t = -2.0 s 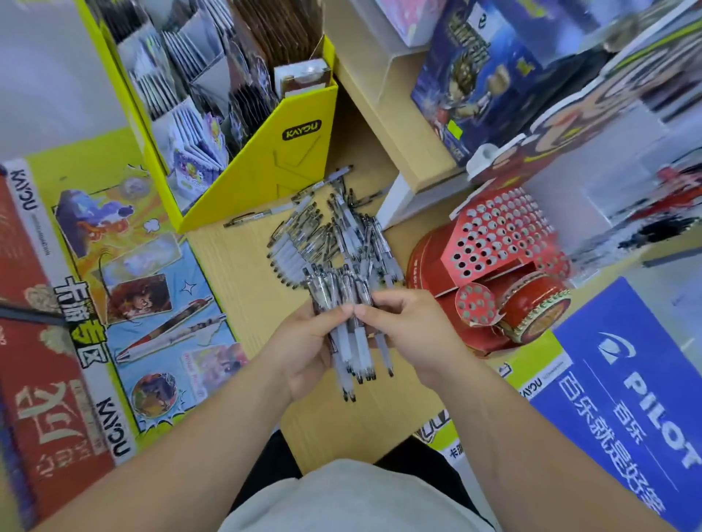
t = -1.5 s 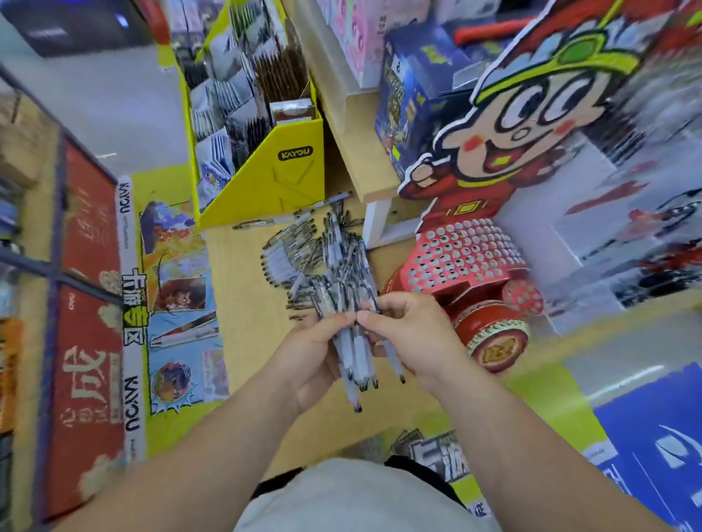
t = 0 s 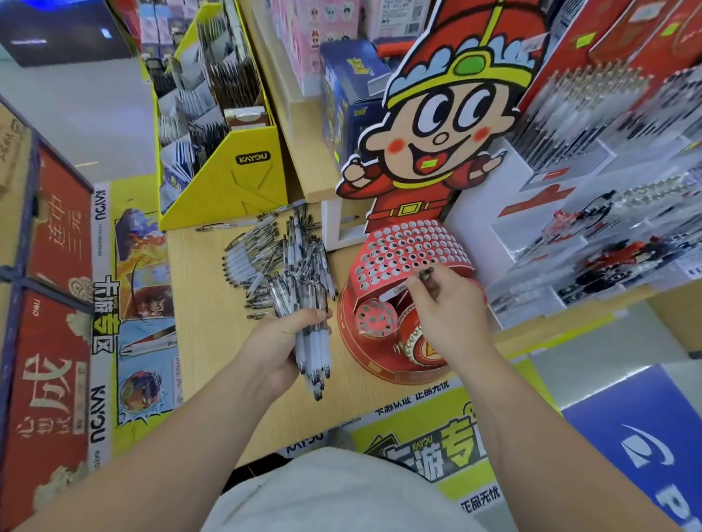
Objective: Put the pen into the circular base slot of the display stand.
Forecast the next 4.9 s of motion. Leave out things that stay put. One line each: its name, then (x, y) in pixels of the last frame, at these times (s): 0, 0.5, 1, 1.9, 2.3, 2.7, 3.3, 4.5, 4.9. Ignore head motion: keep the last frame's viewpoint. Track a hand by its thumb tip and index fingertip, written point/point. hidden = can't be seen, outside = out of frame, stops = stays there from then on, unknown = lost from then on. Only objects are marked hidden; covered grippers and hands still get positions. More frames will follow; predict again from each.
bunch of clear gel pens: (308, 332) (310, 331) (313, 331) (347, 339) (329, 336) (319, 338) (317, 338) (324, 342) (347, 349)
clear gel pen: (404, 285) (383, 290) (380, 286) (379, 290) stops
clear gel pen: hidden hidden hidden (364, 333) (404, 305) (408, 286) (392, 292) stops
left hand: (325, 317)/(327, 314) (327, 314)/(329, 310) (332, 312)/(333, 305) (370, 334)/(364, 324) (356, 323)/(355, 321) (347, 319)/(342, 317) (345, 319)/(334, 311) (354, 329)/(349, 317) (374, 344)/(380, 333)
right hand: (413, 276)/(413, 285) (380, 286)/(390, 300) (378, 283)/(385, 294) (376, 296)/(374, 297) (426, 272)/(429, 278) (421, 271)/(430, 272) (394, 287)/(404, 288) (399, 286)/(403, 276) (382, 296)/(386, 310)

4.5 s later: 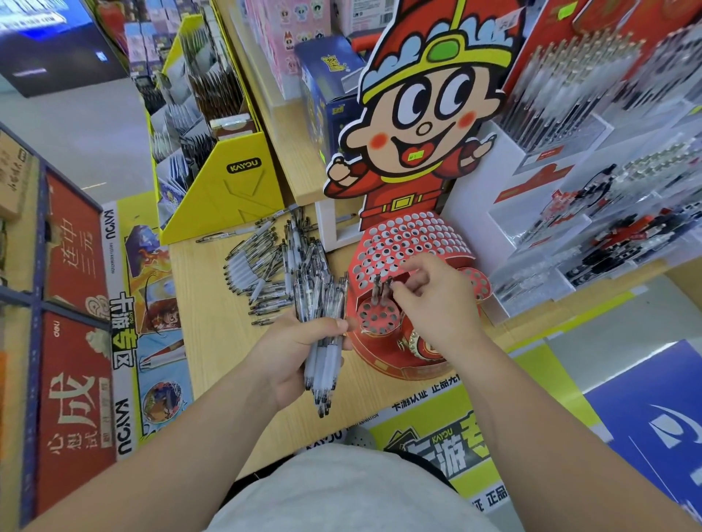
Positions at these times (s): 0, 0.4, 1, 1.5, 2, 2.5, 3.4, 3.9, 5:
bunch of clear gel pens: (322, 344) (344, 350) (341, 346) (327, 343) (320, 341) (317, 339) (323, 344) (344, 357) (294, 350)
clear gel pen: hidden (364, 338) (376, 328) (405, 297) (407, 289) (395, 294) (394, 294) hidden hidden
clear gel pen: hidden hidden hidden hidden hidden hidden hidden (361, 346) (371, 290)
left hand: (351, 330)/(347, 317) (371, 344)/(377, 331) (374, 337)/(369, 321) (354, 324)/(350, 320) (343, 322)/(344, 321) (340, 321)/(340, 319) (347, 325)/(348, 322) (378, 353)/(385, 339) (322, 325)/(322, 315)
right hand: (395, 282)/(399, 272) (377, 294)/(381, 308) (392, 289)/(385, 280) (429, 268)/(425, 272) (420, 276)/(415, 273) (398, 293)/(398, 294) (393, 295)/(396, 285) (369, 304)/(371, 311) (372, 274)/(378, 277)

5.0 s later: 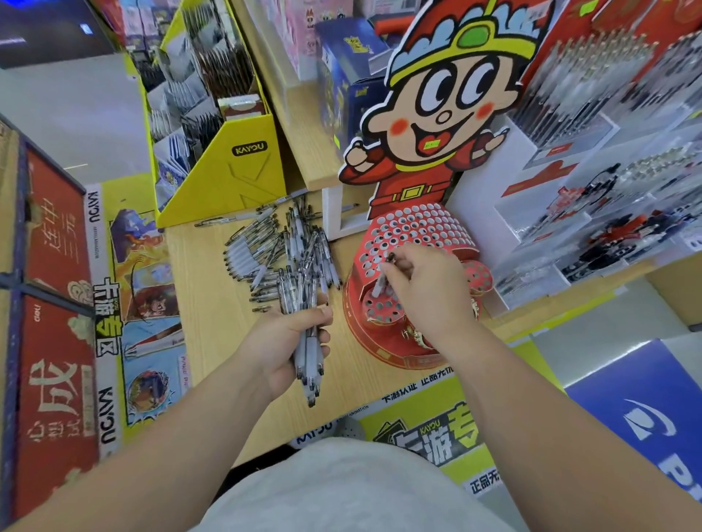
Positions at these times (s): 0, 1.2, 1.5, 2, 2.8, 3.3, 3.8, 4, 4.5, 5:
bunch of clear gel pens: (305, 335) (302, 335) (307, 335) (337, 337) (334, 334) (301, 336) (295, 339) (296, 340) (308, 339) (346, 336)
clear gel pen: hidden hidden hidden (352, 332) (374, 319) (393, 286) (373, 287) (372, 291) (371, 292) hidden
left hand: (334, 311)/(333, 301) (330, 314)/(331, 301) (337, 322)/(346, 302) (375, 326)/(370, 310) (372, 312)/(365, 305) (332, 311)/(330, 304) (326, 311)/(323, 304) (327, 312)/(323, 304) (339, 314)/(338, 304) (383, 330)/(379, 318)
right hand: (385, 261)/(390, 265) (373, 272)/(375, 263) (369, 262)/(377, 247) (359, 292)/(364, 294) (400, 286)/(396, 282) (406, 270)/(408, 263) (378, 275)/(382, 272) (371, 285)/(378, 284) (366, 286)/(378, 284) (369, 274)/(371, 276)

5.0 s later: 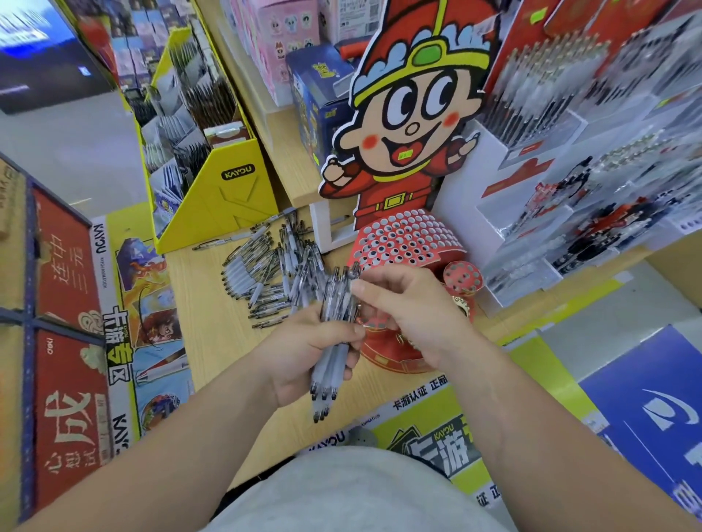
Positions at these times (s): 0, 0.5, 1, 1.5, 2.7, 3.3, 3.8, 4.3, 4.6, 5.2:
bunch of clear gel pens: (333, 344) (351, 345) (323, 343) (308, 344) (327, 343) (354, 341) (326, 340) (324, 349) stops
clear gel pen: (348, 324) (373, 314) (412, 276) (381, 294) (383, 292) hidden hidden hidden hidden hidden
clear gel pen: hidden hidden hidden hidden hidden (374, 325) (412, 281) (391, 291) (386, 297) (385, 301)
left hand: (367, 335)/(366, 325) (396, 325)/(379, 323) (345, 298)/(349, 310) (325, 297)/(331, 308) (346, 311)/(357, 308) (385, 313)/(382, 311) (341, 298)/(352, 304) (336, 306)/(350, 309) (332, 307)/(346, 307) (336, 318)/(351, 310)
right hand: (351, 283)/(354, 285) (382, 285)/(387, 292) (424, 256)/(434, 255) (390, 285)/(392, 287) (384, 278)/(392, 287) (382, 289)/(385, 295) (422, 267)/(433, 275) (395, 283)/(403, 289) (388, 292)/(396, 296) (384, 300)/(392, 302)

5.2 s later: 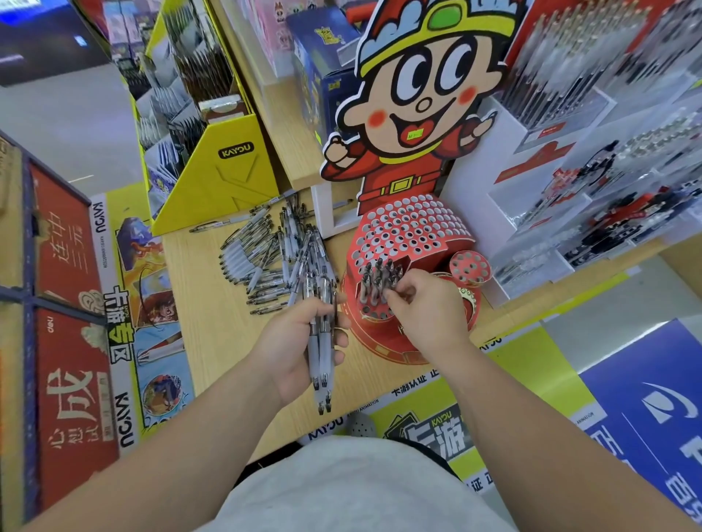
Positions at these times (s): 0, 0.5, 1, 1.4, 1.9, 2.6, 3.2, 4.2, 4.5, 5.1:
bunch of clear gel pens: (320, 344) (349, 338) (348, 336) (325, 337) (312, 337) (317, 338) (347, 328) (322, 331) (321, 335) (328, 342)
clear gel pen: hidden (370, 325) (394, 307) (431, 273) (405, 292) (397, 294) hidden hidden hidden hidden
clear gel pen: hidden hidden hidden hidden hidden hidden (366, 324) (405, 299) (401, 301) (396, 299)
left hand: (335, 308)/(352, 300) (392, 318)/(387, 312) (383, 292)/(386, 297) (344, 293)/(351, 296) (325, 308)/(338, 297) (331, 308)/(338, 300) (385, 305)/(389, 299) (333, 295)/(345, 293) (331, 301)/(346, 297) (340, 300)/(346, 304)
right hand: (387, 290)/(395, 293) (386, 274)/(387, 281) (419, 277)/(420, 274) (447, 251)/(461, 259) (411, 281)/(416, 281) (397, 290)/(405, 292) (385, 279)/(388, 283) (410, 289)/(417, 288) (401, 295)/(411, 296) (394, 294)/(406, 299)

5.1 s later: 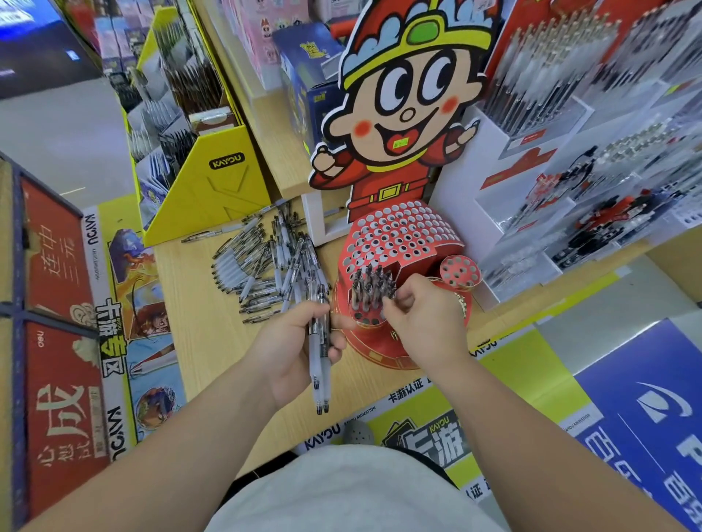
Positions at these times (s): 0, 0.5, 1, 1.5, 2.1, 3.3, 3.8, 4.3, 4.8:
bunch of clear gel pens: (319, 349) (325, 349) (345, 345) (318, 330) (304, 346) (323, 348) (333, 331) (239, 338) (214, 336)
clear gel pen: hidden hidden (364, 327) (396, 297) (386, 308) hidden hidden hidden hidden
clear gel pen: hidden hidden hidden hidden hidden hidden (351, 315) (333, 306) (360, 311)
left hand: (331, 307)/(337, 310) (346, 311)/(350, 310) (374, 301)/(384, 311) (335, 292)/(341, 298) (310, 302)/(322, 313) (352, 312)/(361, 317) (365, 327)/(366, 335) (285, 304)/(282, 319) (242, 285)/(247, 310)
right hand: (385, 299)/(397, 304) (381, 295)/(401, 301) (381, 290)/(382, 302) (416, 277)/(421, 280) (392, 301)/(397, 302) (378, 277)/(387, 290) (366, 298)/(369, 305) (372, 285)/(374, 291) (381, 303)/(385, 311)

